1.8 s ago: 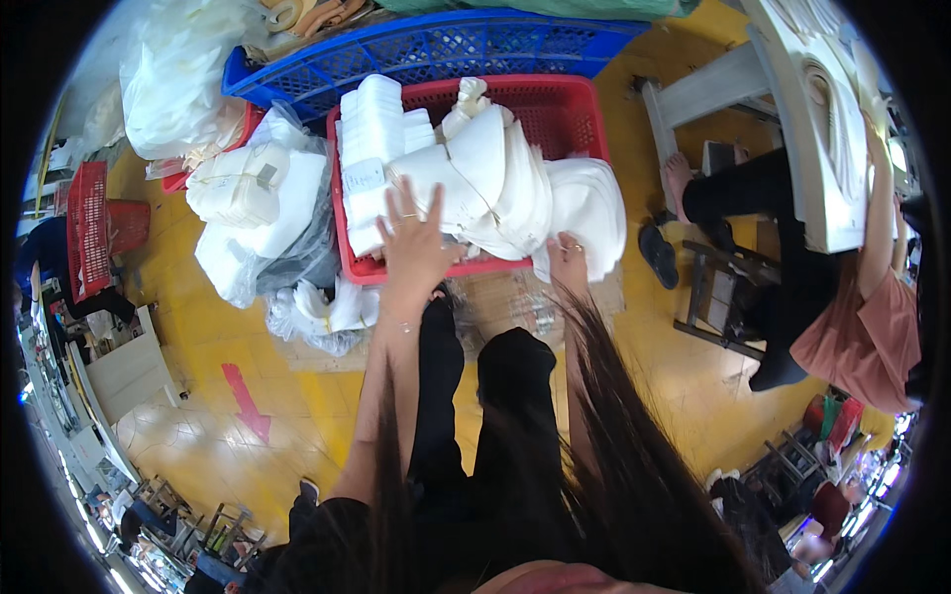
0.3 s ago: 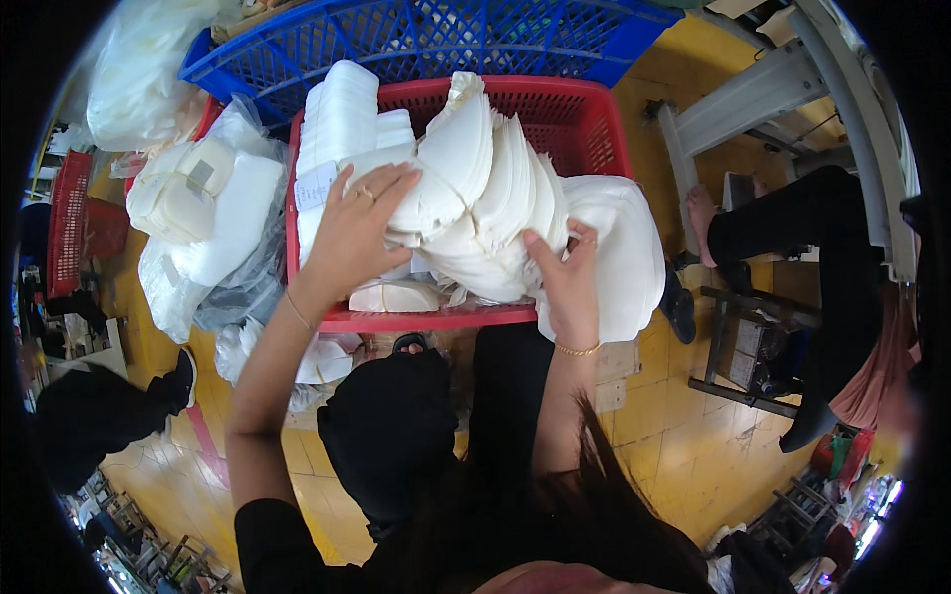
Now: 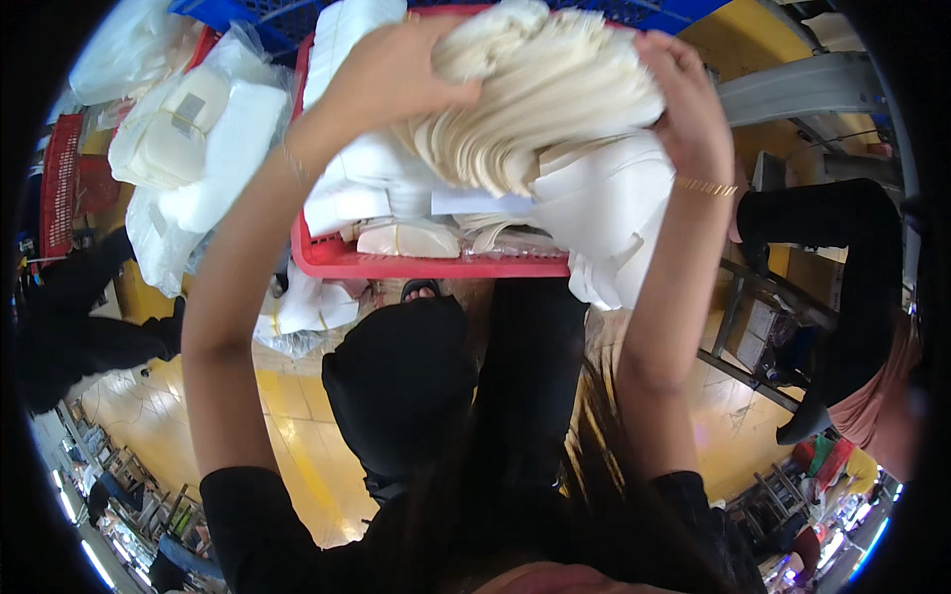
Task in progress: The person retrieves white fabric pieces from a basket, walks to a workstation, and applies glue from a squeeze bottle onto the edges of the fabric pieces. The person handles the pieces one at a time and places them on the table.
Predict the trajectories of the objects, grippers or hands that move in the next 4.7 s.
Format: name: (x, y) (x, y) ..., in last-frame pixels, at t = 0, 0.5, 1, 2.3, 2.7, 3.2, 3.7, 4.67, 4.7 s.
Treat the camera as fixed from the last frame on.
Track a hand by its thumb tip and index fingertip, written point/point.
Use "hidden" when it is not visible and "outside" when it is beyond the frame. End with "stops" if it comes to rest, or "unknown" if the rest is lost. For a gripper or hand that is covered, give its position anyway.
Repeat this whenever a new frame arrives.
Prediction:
large bundle of cream fabric pieces: (528, 92) (608, 44) (620, 64) (600, 64) stops
small banded stack of cream fabric pieces: (407, 238) (407, 238) (407, 238) (393, 241) (402, 229) (380, 224) (403, 240) stops
white paper sheet: (478, 202) (478, 202) (478, 202) (469, 140) (474, 132) (477, 123) hidden hidden hidden
thin stack of off-white fabric pieces: (498, 226) (498, 226) (498, 226) (500, 184) (506, 173) (516, 150) (522, 135) (533, 157) (533, 157)
translucent plastic bag of small gray parts: hidden hidden hidden (517, 218) (517, 218) (517, 218) (517, 218) (458, 231) (459, 232)
left hand: (467, 87)/(464, 24) outside (602, 18)/outside (423, 262)/(411, 223) (401, 254)/(402, 220) (420, 243)/(414, 232) (499, 221)/(502, 167) (493, 155)/(489, 152) (494, 154)/(490, 151)
right hand: (639, 45)/(644, 40) outside (707, 25)/(696, 31) (526, 185)/(499, 146) (525, 179)/(509, 140) (531, 162)/(520, 129) (533, 156)/(532, 127) (497, 251)/(492, 242) (497, 248)/(492, 242)

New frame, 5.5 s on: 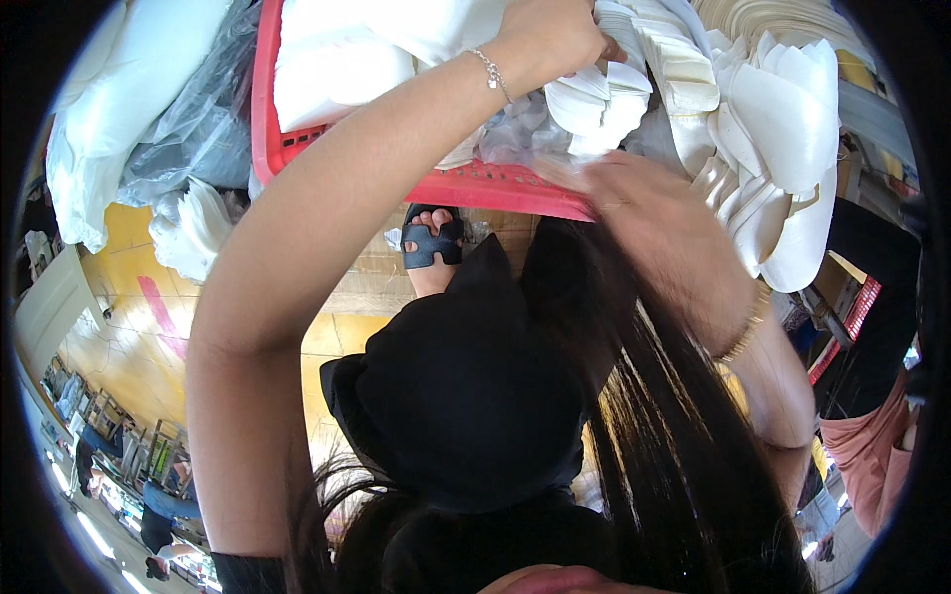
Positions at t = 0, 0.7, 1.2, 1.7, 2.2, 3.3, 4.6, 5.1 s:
small banded bundle of white fabric pieces: (599, 101) (596, 95) (588, 86) (574, 101) hidden hidden hidden hidden
translucent plastic bag of small gray parts: (517, 134) (506, 139) (526, 136) (857, 182) hidden hidden outside (824, 533)
left hand: (620, 46)/(596, 25) (620, 61)/(581, 46) (615, 60)/(583, 42) (599, 64)/(562, 37) unknown
right hand: (624, 213)/(594, 171) (524, 141)/(526, 142) (599, 159)/(583, 146) unknown

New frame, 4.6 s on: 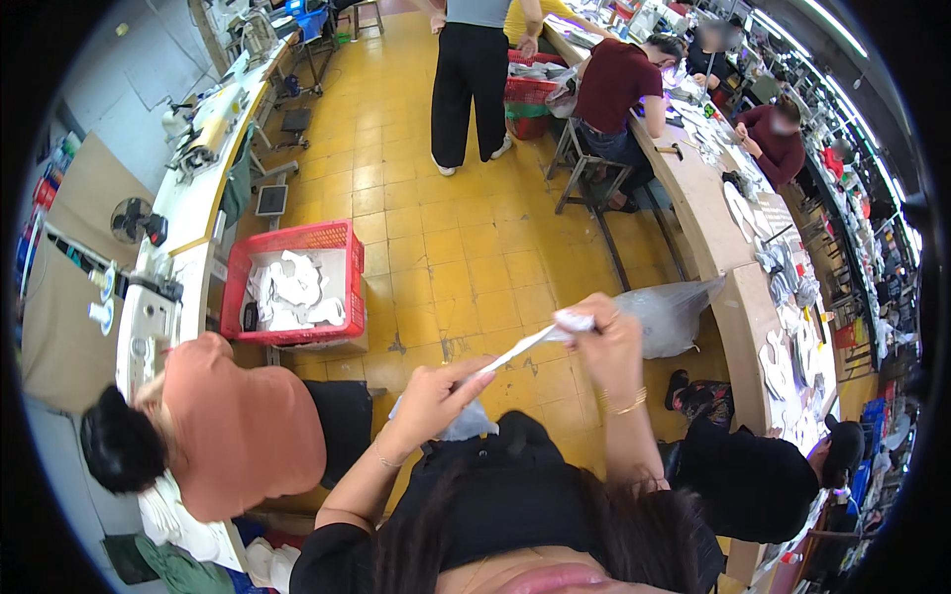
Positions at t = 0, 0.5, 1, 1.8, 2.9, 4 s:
translucent plastic bag of small gray parts: (458, 416) (400, 151) (349, 59) (361, 6) outside outside
left hand: (492, 383)/(494, 360) (400, 167)/(399, 161) (349, 74)/(353, 66) (357, 2)/(357, 6) outside outside
right hand: (557, 331)/(551, 325) (396, 116)/(396, 115) (347, 38)/(352, 42) (356, 0)/(360, 4) outside outside

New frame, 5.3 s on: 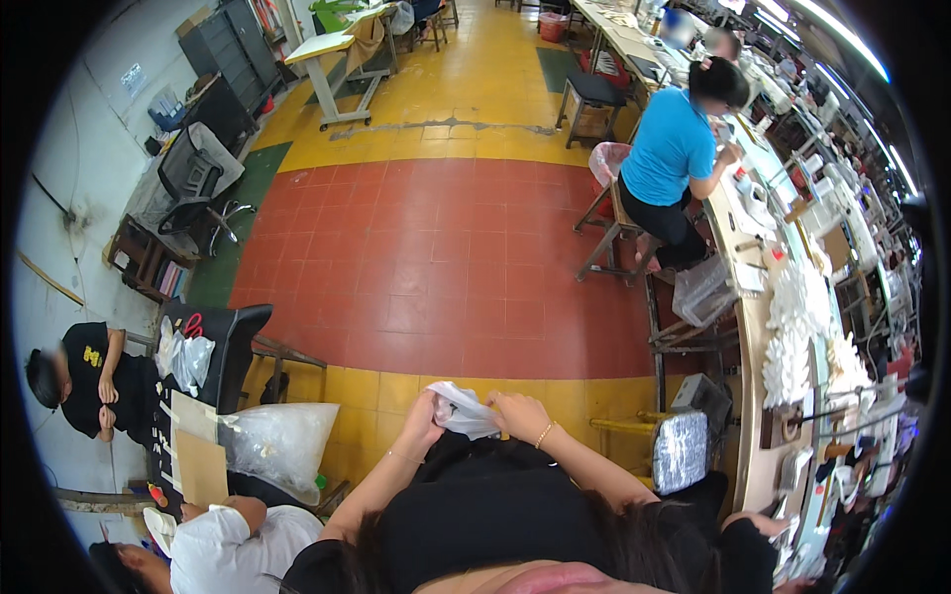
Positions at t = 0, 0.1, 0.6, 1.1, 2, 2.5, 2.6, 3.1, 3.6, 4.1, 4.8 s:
translucent plastic bag of small gray parts: (465, 413) (460, 377) (475, 235) (502, 151) (552, 62) (586, 26) (591, 25) (607, 24) (645, 22) (672, 34) (673, 34)
left hand: (433, 387)/(447, 383) (434, 354)/(450, 353) (470, 219)/(472, 220) (500, 134)/(500, 135) (557, 53)/(556, 54) (585, 20)/(587, 23) (591, 18)/(593, 22) (612, 23)/(610, 24) (645, 17)/(643, 18) (671, 27)/(671, 29) (675, 32)/(677, 33)
right hand: (493, 415)/(496, 406) (477, 365)/(483, 356) (476, 244)/(474, 243) (486, 162)/(486, 166) (552, 68)/(552, 70) (591, 26)/(590, 31) (595, 27)/(595, 31) (615, 25)/(616, 27) (647, 25)/(647, 24) (680, 36)/(680, 36) (695, 59)/(697, 61)

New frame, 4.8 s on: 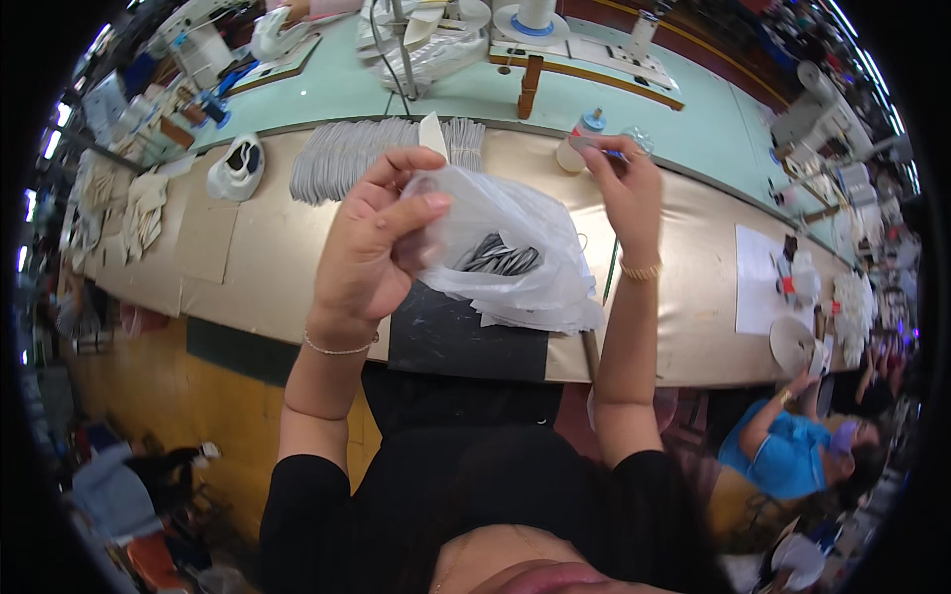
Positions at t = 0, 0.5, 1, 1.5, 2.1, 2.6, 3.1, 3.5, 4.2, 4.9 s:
translucent plastic bag of small gray parts: (498, 252) (396, 305) (443, 358) (448, 365) (444, 351) (441, 347) (449, 339) (447, 334) (440, 344) (445, 324)
pair of small gray tabs: (606, 150) (525, 199) stops
left hand: (446, 195)/(440, 162) (399, 255)/(412, 223) (435, 391)/(431, 365) (426, 386)/(432, 385) (422, 360)/(424, 338) (403, 350)/(414, 348) (409, 345)/(421, 346) (397, 324)/(405, 313) (420, 319)/(422, 328) (436, 298)/(431, 297)
right hand: (586, 149)/(589, 144) (511, 189)/(520, 171) (477, 363)/(469, 355) (486, 386)/(485, 375) (477, 357)/(483, 339) (485, 360)/(481, 351) (496, 325)/(490, 315) (472, 327)/(476, 317) (448, 341)/(448, 315) (450, 309)/(453, 296)

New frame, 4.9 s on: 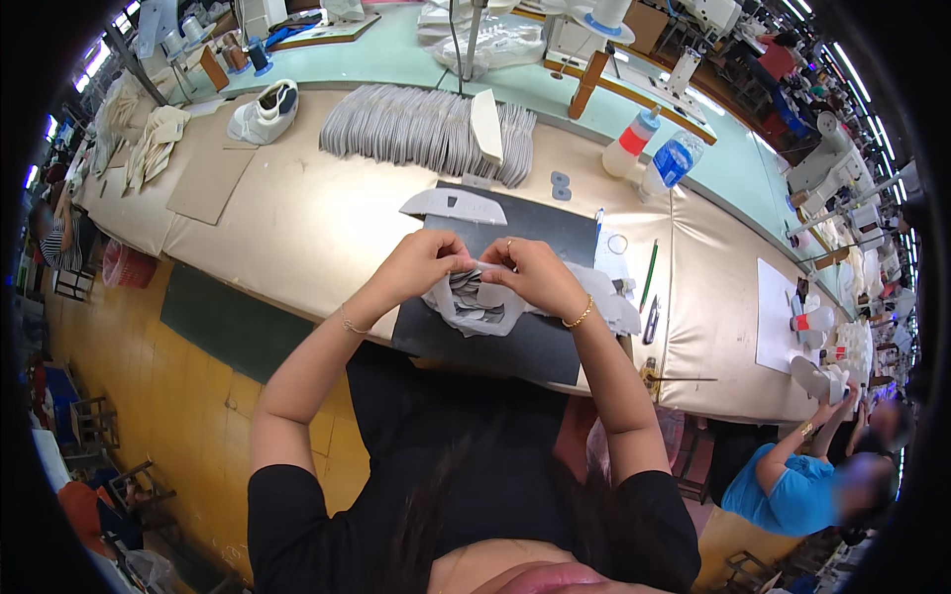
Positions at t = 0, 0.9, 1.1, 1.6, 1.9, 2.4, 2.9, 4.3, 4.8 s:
translucent plastic bag of small gray parts: (475, 297) (548, 9) outside (541, 6) (539, 11) (539, 6) (534, 10) hidden hidden
left hand: (469, 263)/(461, 264) outside outside outside outside outside (518, 12)/(493, 7) (465, 246)/(468, 218) (554, 198)/(552, 176)
right hand: (486, 276)/(490, 264) outside outside outside outside outside outside/(560, 7) (612, 295)/(615, 285) (621, 228)/(620, 225)

